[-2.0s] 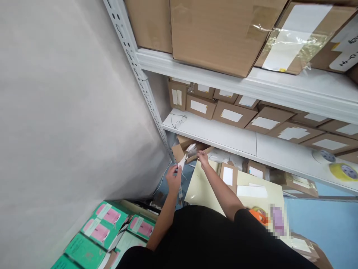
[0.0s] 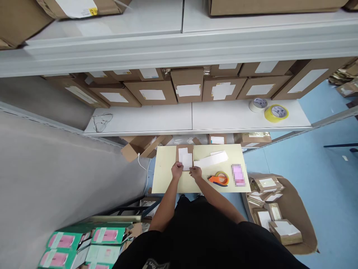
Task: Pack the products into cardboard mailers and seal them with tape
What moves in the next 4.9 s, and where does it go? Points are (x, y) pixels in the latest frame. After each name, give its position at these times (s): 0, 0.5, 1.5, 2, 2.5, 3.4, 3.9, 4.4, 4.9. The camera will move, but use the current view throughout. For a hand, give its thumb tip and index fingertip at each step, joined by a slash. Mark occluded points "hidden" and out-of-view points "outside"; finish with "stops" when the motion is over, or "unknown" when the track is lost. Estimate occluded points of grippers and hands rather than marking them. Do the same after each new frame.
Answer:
small taped cardboard mailer: (185, 157) (184, 157) (168, 161) (166, 162) (194, 161) (320, 247) (336, 263) hidden hidden
left hand: (182, 166)/(182, 166) (182, 166)/(182, 166) (167, 165)/(162, 158) (164, 166)/(161, 156) (186, 168)/(188, 152) (307, 233)/(315, 227) outside (346, 239)/(344, 228) (241, 176)/(242, 167)
right hand: (189, 168)/(190, 170) (188, 168)/(190, 172) (179, 167)/(179, 171) (168, 173)/(169, 168) (196, 177)/(200, 170) (317, 260)/(312, 252) outside (352, 262)/(348, 251) (258, 189)/(261, 179)

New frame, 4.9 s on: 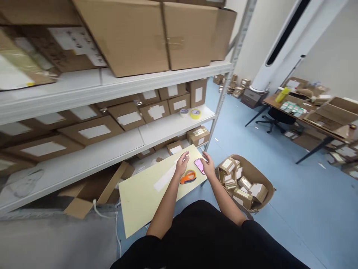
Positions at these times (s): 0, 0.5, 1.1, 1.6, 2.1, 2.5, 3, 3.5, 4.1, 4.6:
orange and blue tape dispenser: (189, 177) (189, 177) (188, 177) (188, 179) (182, 172) (162, 166) (158, 168) (166, 150) (164, 130) (165, 129)
left hand: (189, 156)/(189, 152) (158, 172)/(158, 169) (173, 186)/(172, 183) (178, 187)/(176, 185) (168, 177)/(167, 174) (150, 165)/(153, 160) (138, 162)/(144, 164) (138, 156)/(113, 145) (147, 157)/(143, 148) (159, 156)/(158, 149)
right hand: (201, 158)/(202, 152) (175, 168)/(175, 161) (191, 180)/(188, 177) (191, 183)/(190, 178) (182, 177)/(182, 172) (162, 174)/(164, 166) (154, 176)/(157, 168) (163, 155)/(164, 148) (165, 134)/(164, 130) (164, 138)/(159, 131)

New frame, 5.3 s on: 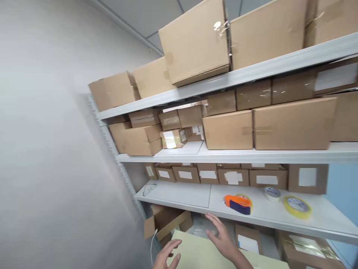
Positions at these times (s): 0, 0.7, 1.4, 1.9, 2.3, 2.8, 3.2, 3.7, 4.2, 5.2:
green product box with pink tumbler picture: hidden outside outside outside outside outside outside outside (168, 257) (186, 267)
left hand: (179, 253)/(182, 242) outside unknown
right hand: (207, 230)/(205, 216) outside outside outside outside outside outside outside outside/(172, 263) outside

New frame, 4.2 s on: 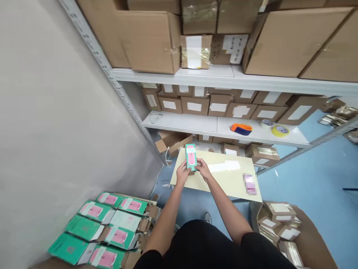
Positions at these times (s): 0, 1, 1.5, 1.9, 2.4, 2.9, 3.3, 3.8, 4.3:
green product box with pink tumbler picture: (191, 157) (195, 163) (193, 163) (193, 163) (192, 161) (193, 160) (195, 161) (200, 161) (208, 163)
strip of white labels: (224, 166) (224, 166) (224, 166) (224, 166) (224, 166) (224, 166) (222, 168) (223, 168) (243, 163)
left hand: (191, 168)/(188, 160) (195, 170)/(193, 165) (195, 168)/(194, 168) (191, 160)/(195, 166) (190, 161)/(190, 159) unknown
right hand: (194, 168)/(194, 160) (196, 168)/(198, 167) (195, 169)/(197, 167) (193, 161)/(195, 158) (193, 160)/(194, 154) (196, 160)/(196, 156) (203, 168)/(209, 164) (214, 168)/(214, 166) (255, 160)/(257, 159)

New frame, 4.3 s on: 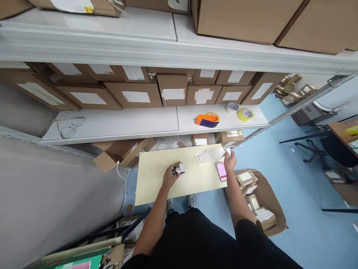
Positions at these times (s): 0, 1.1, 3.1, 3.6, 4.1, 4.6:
green product box with pink tumbler picture: (178, 169) (178, 171) (178, 177) (186, 184) stops
strip of white labels: (214, 155) (204, 157) stops
pink tumbler: hidden hidden (182, 165) (189, 171) (190, 159) (190, 158)
left hand: (179, 174)/(175, 166) (180, 176)/(175, 167) (179, 180)/(173, 159) (196, 167)/(185, 151) (194, 159)/(170, 139) (194, 155)/(174, 134)
right hand: (226, 153)/(227, 151) (180, 175)/(180, 167) (187, 157)/(191, 153) (194, 161)/(192, 150) (189, 181)/(195, 148) (190, 175)/(198, 145)

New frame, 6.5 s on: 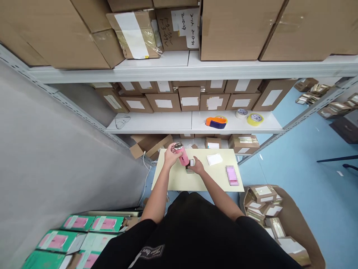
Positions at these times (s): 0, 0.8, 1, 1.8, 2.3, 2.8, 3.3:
pink tumbler: (181, 154) (187, 159) (188, 163) hidden hidden hidden hidden
left hand: (183, 153)/(177, 143) (188, 161)/(184, 152) (189, 168)/(187, 159) (187, 163)/(188, 160) (188, 159)/(186, 157) (188, 160)/(187, 163) (186, 163)/(186, 159)
right hand: (189, 167)/(192, 156) (194, 162)/(195, 167) (193, 164)/(195, 167) (190, 171)/(189, 166) (190, 172)/(188, 166) (191, 159)/(191, 162) (192, 161)/(191, 160)

